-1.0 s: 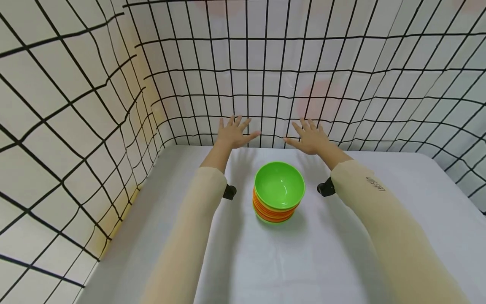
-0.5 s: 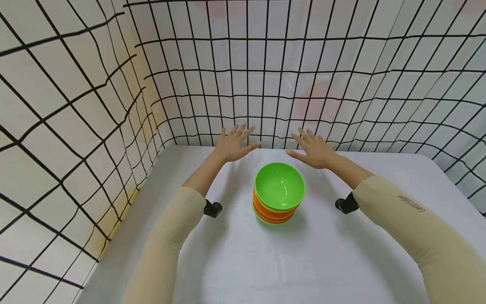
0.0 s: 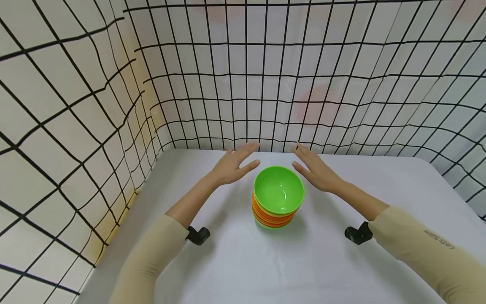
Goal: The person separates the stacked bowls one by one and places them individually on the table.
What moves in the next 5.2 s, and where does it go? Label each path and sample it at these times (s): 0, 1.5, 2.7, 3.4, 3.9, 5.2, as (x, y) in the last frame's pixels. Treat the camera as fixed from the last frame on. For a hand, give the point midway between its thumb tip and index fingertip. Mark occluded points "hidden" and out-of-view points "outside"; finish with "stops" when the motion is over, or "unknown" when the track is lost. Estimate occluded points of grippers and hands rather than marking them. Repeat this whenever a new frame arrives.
green plastic bowl: (279, 191) (278, 192) (278, 191) (279, 190) (281, 185) (280, 148)
left hand: (264, 153) (277, 194) (276, 193) stops
right hand: (296, 157) (288, 192) (288, 191) (287, 189) (289, 184) (286, 147)

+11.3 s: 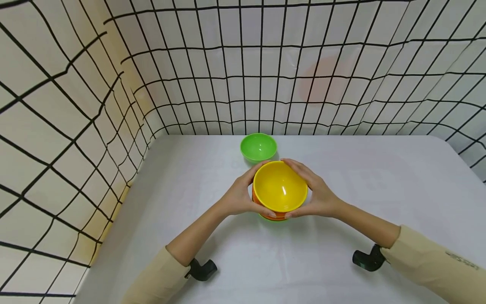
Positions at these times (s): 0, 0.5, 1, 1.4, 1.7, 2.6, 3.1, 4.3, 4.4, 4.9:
yellow plastic bowl: (280, 187) (281, 187) (281, 186) (281, 186) (281, 186) (291, 175) (309, 165) (322, 145) (318, 145) (306, 144)
right hand: (288, 187) (288, 187) (289, 186) (288, 187) (288, 187) (298, 175) (316, 166) (327, 145) (324, 145) (311, 142)

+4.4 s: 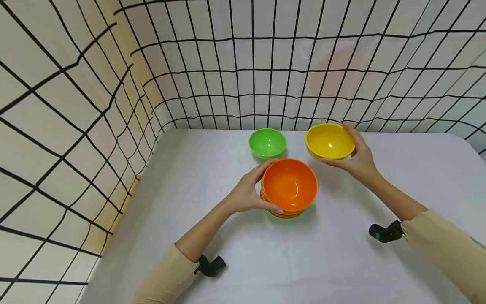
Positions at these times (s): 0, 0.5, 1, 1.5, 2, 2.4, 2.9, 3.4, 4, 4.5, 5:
yellow plastic bowl: (330, 142) (317, 140) (312, 144) (315, 147) stops
right hand: (336, 142) (322, 139) (319, 142) (321, 147) (324, 145) (335, 139) (339, 138) (328, 144) (307, 165) (300, 178) (297, 185)

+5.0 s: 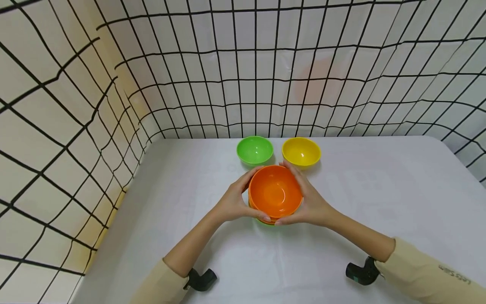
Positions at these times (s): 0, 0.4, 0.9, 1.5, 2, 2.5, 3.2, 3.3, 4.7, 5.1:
orange plastic bowl: (276, 192) (276, 192) (275, 191) (276, 191) (277, 190) (277, 189) (278, 188) (278, 188) (312, 165) (328, 162)
right hand: (282, 190) (282, 191) (282, 190) (282, 189) (283, 189) (283, 189) (285, 187) (284, 188) (317, 168) (333, 164)

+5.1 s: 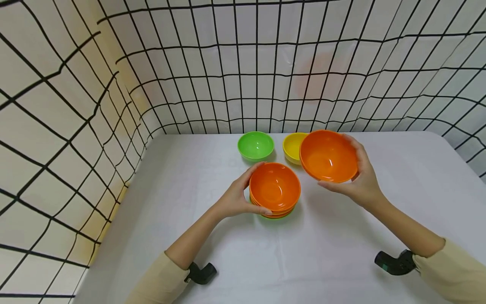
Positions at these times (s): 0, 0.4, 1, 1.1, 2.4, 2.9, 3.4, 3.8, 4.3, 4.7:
orange plastic bowl: (329, 157) (336, 157) (346, 155) (348, 155) (358, 149) (352, 144) (346, 145) (346, 147) stops
right hand: (334, 159) (340, 159) (351, 157) (353, 156) (364, 146) (359, 142) (354, 142) (354, 144) (354, 147) (355, 149)

